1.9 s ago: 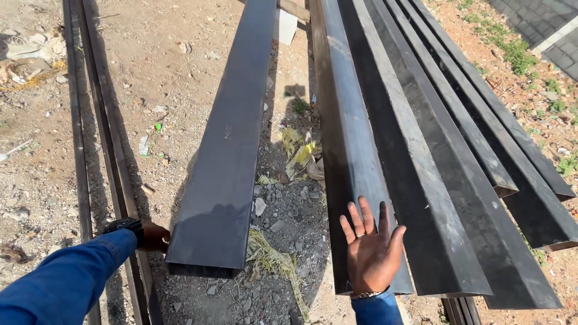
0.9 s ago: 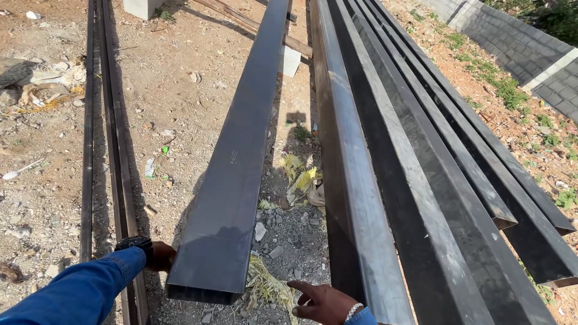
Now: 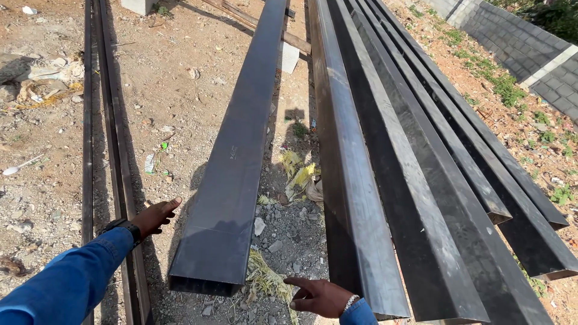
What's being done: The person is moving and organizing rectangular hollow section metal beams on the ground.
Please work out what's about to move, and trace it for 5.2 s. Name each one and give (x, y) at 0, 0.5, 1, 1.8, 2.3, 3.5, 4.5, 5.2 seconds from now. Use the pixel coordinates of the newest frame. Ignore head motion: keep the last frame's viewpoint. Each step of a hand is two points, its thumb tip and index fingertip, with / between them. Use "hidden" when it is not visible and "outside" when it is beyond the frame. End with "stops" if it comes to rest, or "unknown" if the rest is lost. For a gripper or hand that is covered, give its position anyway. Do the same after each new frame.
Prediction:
left hand: (179, 201)/(174, 206) (192, 195)/(197, 205) (176, 185)/(164, 180) (179, 211)/(188, 212) (177, 209)/(184, 210) (244, 241)/(253, 207) (240, 237)/(249, 204) (240, 236)/(246, 200)
right hand: (294, 304)/(286, 280) (291, 303)/(281, 280) (327, 252)/(330, 199) (281, 306)/(278, 273) (283, 309)/(274, 279) (283, 308)/(276, 284) stops

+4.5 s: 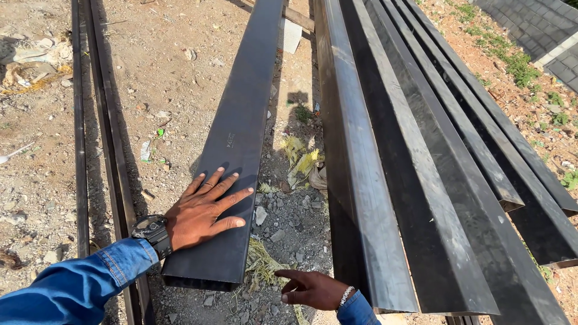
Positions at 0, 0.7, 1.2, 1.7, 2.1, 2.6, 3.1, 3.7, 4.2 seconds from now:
left hand: (240, 226)/(249, 192) (240, 224)/(246, 188) (229, 216)/(238, 181) (235, 213)/(234, 181) stops

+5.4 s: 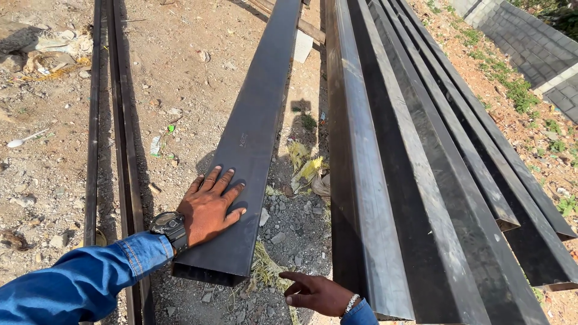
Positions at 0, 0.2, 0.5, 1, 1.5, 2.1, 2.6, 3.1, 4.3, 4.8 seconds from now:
left hand: (241, 211)/(239, 185) (241, 211)/(240, 184) (241, 211)/(240, 184) (242, 214)/(240, 188) (241, 211)/(240, 185) (242, 211)/(242, 184) (241, 210)/(240, 184) (244, 210)/(243, 183) (247, 209)/(251, 186) (247, 209)/(250, 185)

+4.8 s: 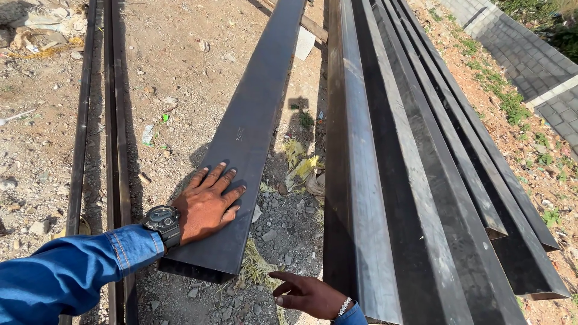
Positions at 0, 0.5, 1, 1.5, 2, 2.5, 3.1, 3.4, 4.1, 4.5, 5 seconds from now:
left hand: (236, 209)/(241, 184) (241, 211)/(241, 185) (241, 216)/(250, 184) (241, 215)/(249, 182) (241, 215)/(248, 182) (243, 210)/(246, 178) (271, 243)/(269, 226) (272, 244)/(268, 228) (269, 245)/(274, 220) (263, 242)/(265, 223) (258, 242)/(257, 223)
right hand: (279, 298)/(271, 274) (279, 298)/(271, 273) (280, 298)/(273, 274) (280, 297)/(272, 273) (281, 297)/(272, 274) (284, 298)/(276, 274) (291, 302)/(285, 287) (294, 301)/(288, 287) (294, 300)/(289, 289) (285, 303)/(278, 285) (281, 302)/(272, 279)

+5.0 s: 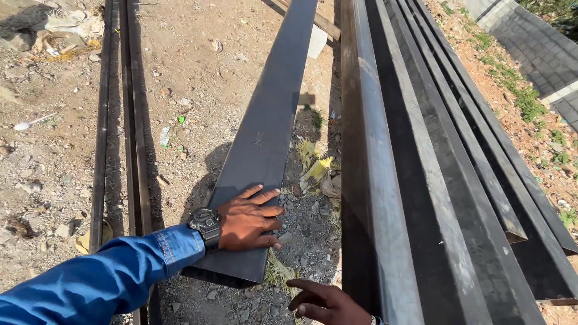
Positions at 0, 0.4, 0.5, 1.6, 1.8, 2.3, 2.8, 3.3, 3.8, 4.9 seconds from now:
left hand: (278, 247)/(275, 225) (276, 243)/(275, 225) (275, 242)/(275, 225) (264, 241)/(266, 221) (266, 242)/(270, 222) (267, 240)/(270, 221) stops
right hand: (301, 305)/(290, 282) (300, 303)/(288, 279) (301, 303)/(289, 278) (287, 290)/(277, 263) (288, 305)/(276, 278) (292, 296)/(283, 270) (294, 295)/(284, 272) (296, 298)/(287, 273) (478, 226)/(528, 139) (275, 266)/(263, 262)

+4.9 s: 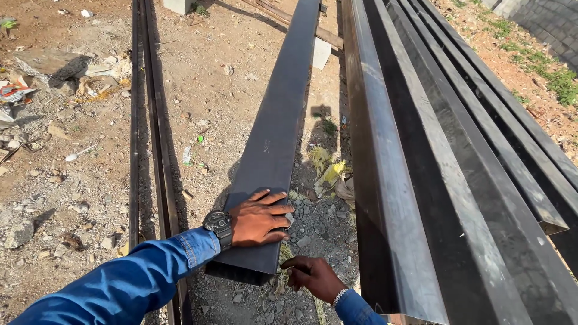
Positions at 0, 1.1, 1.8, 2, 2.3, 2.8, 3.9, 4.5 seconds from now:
dark rectangular hollow steel beam: (268, 144) (268, 144) (268, 144) (268, 144) (263, 144) (254, 142) (259, 134) (252, 138)
left hand: (284, 240)/(285, 227) (284, 239)/(285, 225) (285, 240)/(286, 225) (276, 223)/(282, 207) (215, 179)/(209, 177) (207, 189)/(219, 195) (210, 200)/(215, 189) (206, 201)/(210, 189)
right hand: (294, 271)/(282, 268) (295, 267)/(285, 263) (292, 264)/(283, 261) (289, 244)/(287, 234) (259, 221)/(269, 212) (341, 200)/(351, 136) (261, 201)/(266, 188) (254, 215)/(262, 202)

